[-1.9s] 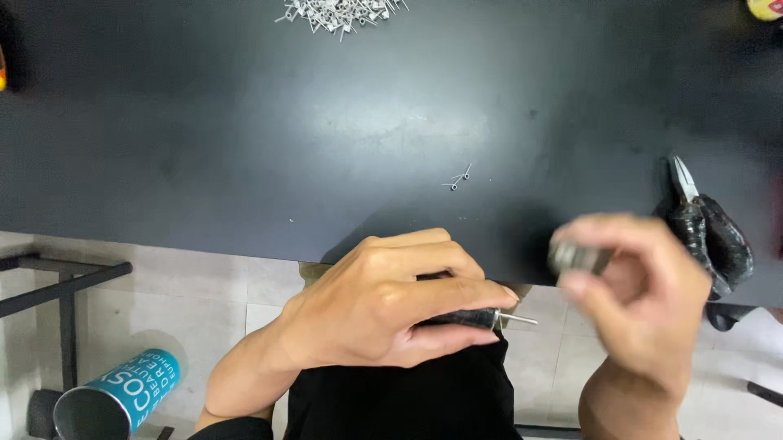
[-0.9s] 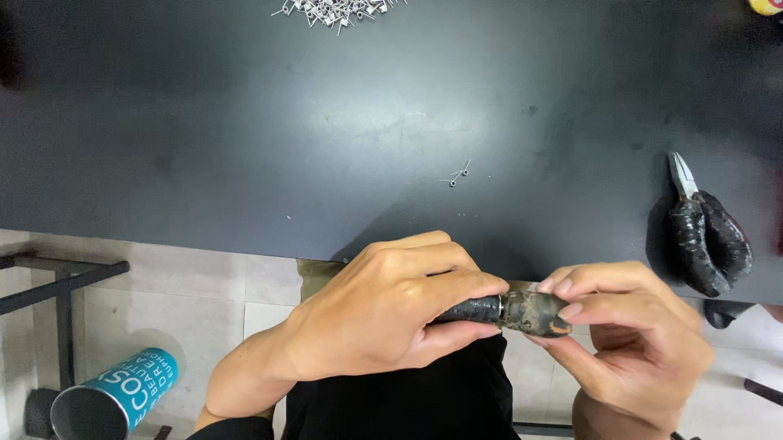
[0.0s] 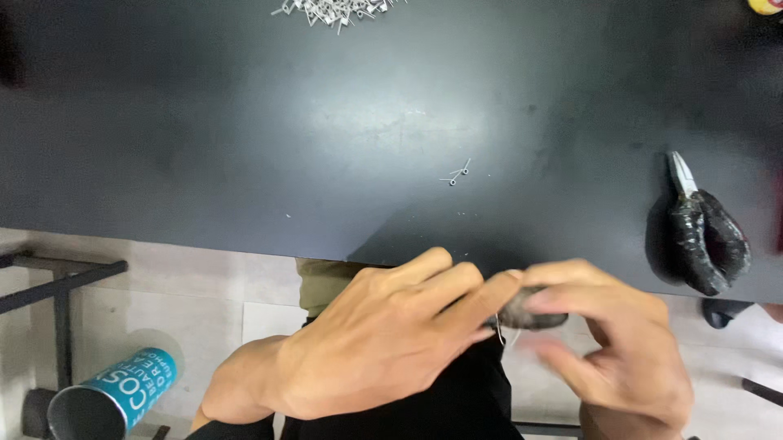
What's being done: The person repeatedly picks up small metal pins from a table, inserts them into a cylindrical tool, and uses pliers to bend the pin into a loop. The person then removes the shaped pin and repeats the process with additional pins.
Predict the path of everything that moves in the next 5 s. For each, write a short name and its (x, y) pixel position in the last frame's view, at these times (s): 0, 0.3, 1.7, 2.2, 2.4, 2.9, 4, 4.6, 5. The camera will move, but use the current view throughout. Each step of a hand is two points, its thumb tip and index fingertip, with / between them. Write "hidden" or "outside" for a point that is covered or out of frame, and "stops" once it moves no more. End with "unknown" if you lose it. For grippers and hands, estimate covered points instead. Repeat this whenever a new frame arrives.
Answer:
black taped winding tool with metal rod: (487, 323) (483, 318) (455, 307) (445, 288) (425, 246) (373, 215) (435, 299) (439, 312) (428, 281)
worn dark cylindrical winding cap: (533, 310) (529, 302) (607, 255) (612, 179) stops
small coiled wire pin: (500, 330) (496, 324) (489, 305) (472, 283) (444, 242) hidden hidden hidden hidden
small coiled wire pin: (465, 171) (465, 171) (465, 171) (465, 171) (465, 171) (465, 171) (521, 304) (506, 311) (487, 265)
left hand: (485, 327)/(508, 281) (480, 320)/(499, 278) (474, 330)/(496, 245) (460, 299)/(475, 262) (436, 253)/(443, 231) (399, 231)/(396, 131) (471, 324)/(496, 272) (471, 330)/(512, 296) (460, 289)/(491, 254)
right hand: (537, 348)/(536, 303) (541, 361)/(525, 265) (583, 270)/(626, 237) (592, 189)/(636, 172) (593, 187)/(639, 168) (532, 202)/(530, 202) (520, 309)/(528, 301) (502, 305)/(527, 288) (673, 259)/(711, 184)

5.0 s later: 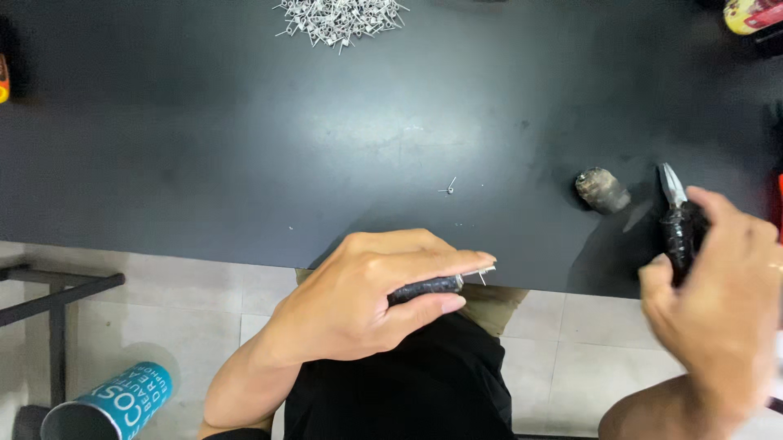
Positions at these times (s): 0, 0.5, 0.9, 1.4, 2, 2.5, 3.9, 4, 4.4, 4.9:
black taped winding tool with metal rod: (426, 288) (429, 290) (429, 286) (427, 295) (404, 265) (404, 270) (410, 286) (409, 284) (407, 287) (405, 292)
pliers with black taped handles: (684, 229) (554, 296) (537, 288) (534, 299) (554, 325) (549, 333) (544, 336) (545, 332) (545, 332) (555, 335)
small coiled wire pin: (482, 273) (499, 258) (496, 256) (500, 266) (472, 264) (462, 279) (469, 294) (469, 290) (467, 281) (466, 284)
left hand: (456, 296)/(486, 262) (466, 299)/(495, 245) (456, 292)/(493, 242) (459, 306)/(496, 252) (468, 304)/(456, 237) (455, 299)/(449, 253) (462, 319)/(457, 272) (463, 314)/(455, 268) stops
right hand: (662, 266)/(696, 195) (539, 272)/(556, 242) (523, 268)/(539, 242) (517, 278)/(534, 250) (568, 288)/(549, 275) (553, 306)/(540, 292) (550, 318)/(532, 303) (554, 320)/(531, 300) (550, 301)/(533, 296) (551, 311)/(544, 300)

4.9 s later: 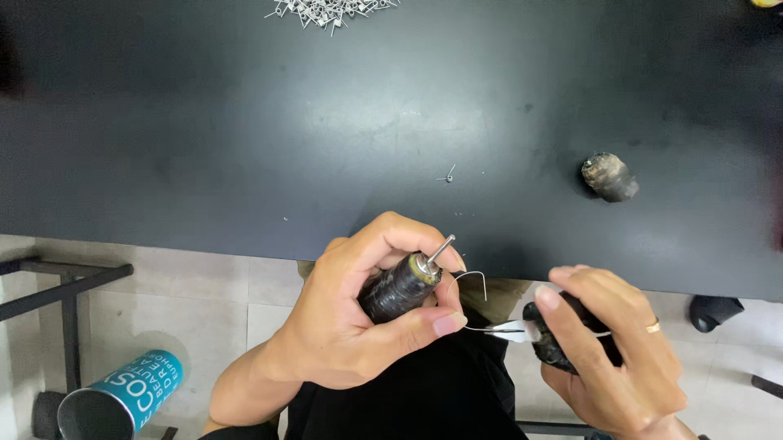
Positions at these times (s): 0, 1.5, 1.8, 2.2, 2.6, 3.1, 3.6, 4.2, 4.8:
black taped winding tool with metal rod: (400, 288) (424, 312) (429, 314) (428, 313) (437, 351) (424, 276) (473, 281) (454, 277) (445, 286)
pliers with black taped handles: (557, 334) (531, 300) (522, 312) (521, 313) (543, 306) (686, 219) (701, 225) stops
small coiled wire pin: (464, 280) (489, 291) (490, 297) (488, 300) (497, 308) (496, 304) (495, 341) (510, 316) (540, 323)
left hand: (457, 311)/(447, 265) (492, 313)/(468, 278) (495, 307)/(477, 282) (491, 308)/(471, 282) (501, 339)/(479, 318) (484, 309)/(475, 254) (515, 327)/(527, 266) (501, 319)/(515, 271) (481, 319)/(493, 253)
right hand: (554, 306)/(547, 295) (501, 296)/(499, 249) (488, 307)/(487, 256) (490, 309)/(489, 259) (497, 307)/(540, 260) (654, 208)/(694, 176) (506, 318)/(510, 312) (518, 300)/(526, 302) (543, 316)/(554, 309)

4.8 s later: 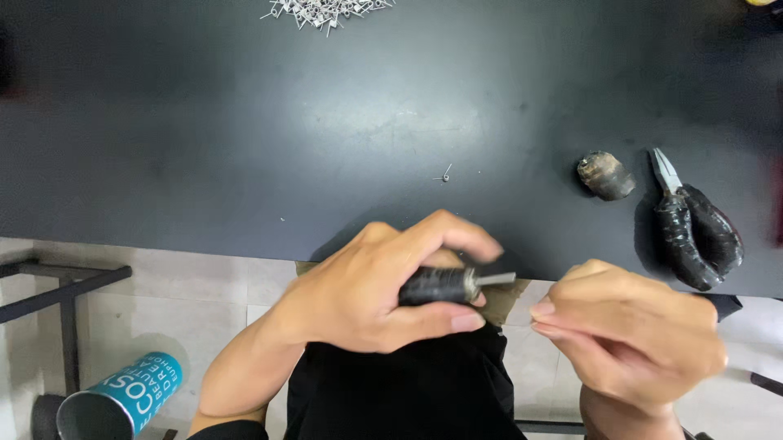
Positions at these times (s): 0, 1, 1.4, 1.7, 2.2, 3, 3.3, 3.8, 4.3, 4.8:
black taped winding tool with metal rod: (438, 286) (455, 334) (454, 341) (452, 329) (453, 309) (457, 305) (459, 307) (462, 311) (482, 322) (473, 314)
worn dark cylindrical winding cap: (606, 175) (606, 175) (606, 175) (606, 175) (559, 262) (547, 309) (529, 309) (526, 313) (526, 307) (521, 301)
small coiled wire pin: (533, 321) (487, 347) (489, 344) (483, 333) (483, 310) (487, 304) (491, 308) (492, 313) (513, 311) (496, 313)
left hand: (474, 318)/(486, 253) (473, 351)/(500, 317) (477, 349)/(504, 330) (476, 338)/(496, 315) (468, 311)/(492, 291) (485, 327)/(497, 280) (482, 323)/(492, 285) (482, 325)/(489, 288) (480, 325)/(504, 275) (444, 303)/(526, 249)
right hand: (536, 315)/(547, 308) (501, 335)/(499, 328) (503, 322)/(506, 325) (587, 210)/(594, 188) (554, 287)/(565, 246) (532, 333)/(554, 313) (526, 329)/(563, 302) (525, 333)/(567, 309) (524, 366)/(546, 288) (552, 318)/(514, 288)

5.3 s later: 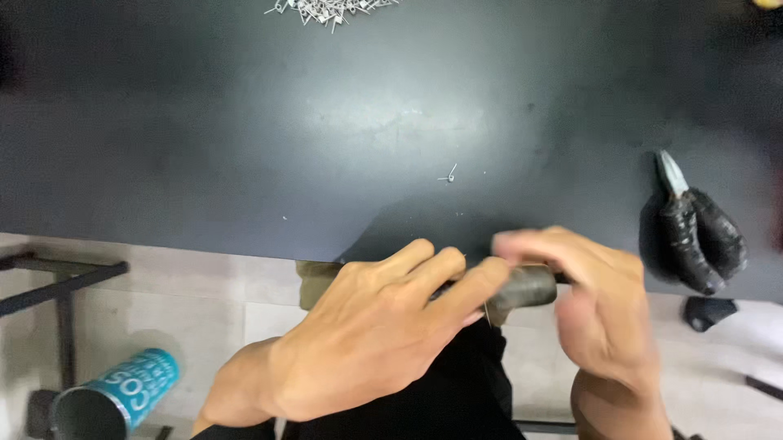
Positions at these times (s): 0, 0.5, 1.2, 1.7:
black taped winding tool with metal rod: (471, 306) (473, 309) (452, 301) (445, 291)
worn dark cylindrical winding cap: (524, 287) (522, 298) (588, 267) (618, 167)
small coiled wire pin: (487, 314) (490, 313) (485, 297) (477, 288)
left hand: (463, 297)/(490, 271) (470, 322)/(464, 297) (468, 328)/(492, 239) (459, 304)/(475, 266)
right hand: (573, 296)/(505, 250) (517, 309)/(517, 288) (571, 289)/(600, 249) (602, 174)/(649, 159)

